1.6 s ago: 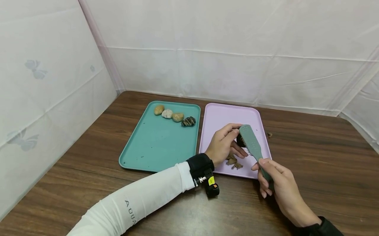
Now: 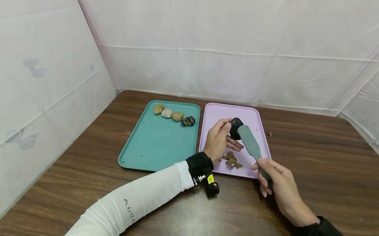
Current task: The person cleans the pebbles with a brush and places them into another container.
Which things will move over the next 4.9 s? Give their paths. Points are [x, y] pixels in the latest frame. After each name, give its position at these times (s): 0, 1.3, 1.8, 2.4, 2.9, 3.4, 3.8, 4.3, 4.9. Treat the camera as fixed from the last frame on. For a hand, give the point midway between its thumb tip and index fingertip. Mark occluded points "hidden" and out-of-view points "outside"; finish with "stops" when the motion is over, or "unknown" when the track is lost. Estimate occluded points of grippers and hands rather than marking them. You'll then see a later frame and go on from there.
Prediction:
left hand: [229, 122] [231, 124] [242, 134] [241, 130] [242, 131] [240, 127] [239, 126] stops

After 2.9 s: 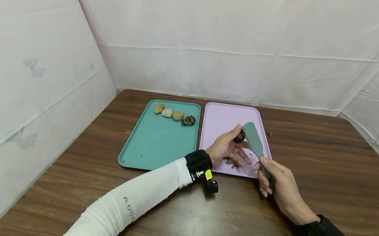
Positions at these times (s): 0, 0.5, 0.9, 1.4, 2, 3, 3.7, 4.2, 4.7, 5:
black pebble: [239, 135] [240, 129] [239, 128] stops
left hand: [242, 131] [241, 126] [239, 125] [237, 122] stops

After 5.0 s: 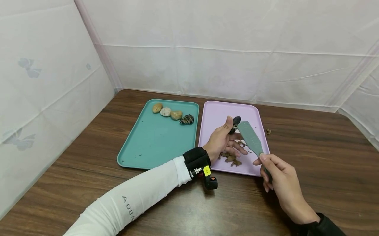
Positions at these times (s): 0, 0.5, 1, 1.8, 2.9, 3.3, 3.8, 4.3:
black pebble: [235, 125] [235, 123] [234, 123] [234, 124] [227, 128] [226, 135] [230, 133] [230, 132]
left hand: [235, 121] [236, 123] [235, 123] [234, 122] [232, 125] [229, 129] [232, 121] [229, 126]

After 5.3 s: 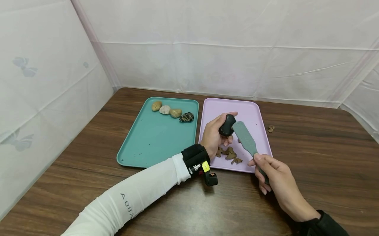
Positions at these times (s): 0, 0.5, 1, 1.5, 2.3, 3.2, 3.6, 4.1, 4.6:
green scrub brush: [252, 150] [252, 151] [259, 147] [261, 146] [256, 147] [256, 148] [256, 148] [254, 149] [251, 151]
right hand: [248, 162] [249, 162] [254, 159] [256, 158] [253, 161] [253, 161] [253, 161] [251, 162] [250, 165]

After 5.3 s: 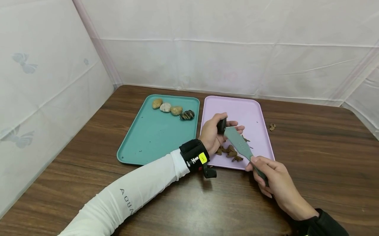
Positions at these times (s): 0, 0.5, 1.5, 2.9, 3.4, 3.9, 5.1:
black pebble: [221, 125] [223, 126] [226, 127] [225, 128] [223, 125] [229, 133] [230, 130]
green scrub brush: [248, 153] [250, 152] [248, 152] [250, 151] [254, 148] [265, 144] [262, 145]
right hand: [247, 165] [248, 164] [247, 164] [249, 164] [251, 161] [259, 156] [259, 155]

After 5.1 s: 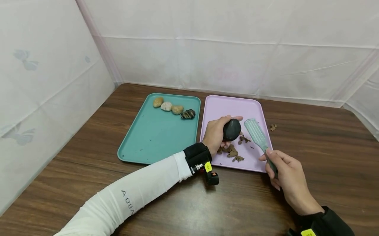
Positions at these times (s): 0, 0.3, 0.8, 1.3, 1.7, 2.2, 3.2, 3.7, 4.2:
black pebble: [232, 130] [230, 130] [233, 129] [206, 116] [183, 116] [169, 115] stops
green scrub brush: [263, 145] [254, 148] [270, 141] [287, 136] [290, 134] [304, 130] [294, 131] [291, 130] [282, 131]
left hand: [232, 118] [232, 117] [234, 117] [204, 103] [179, 103] [164, 104] stops
right hand: [260, 155] [255, 159] [267, 153] [283, 146] [289, 143] [296, 140] [288, 140] [281, 139] [277, 140]

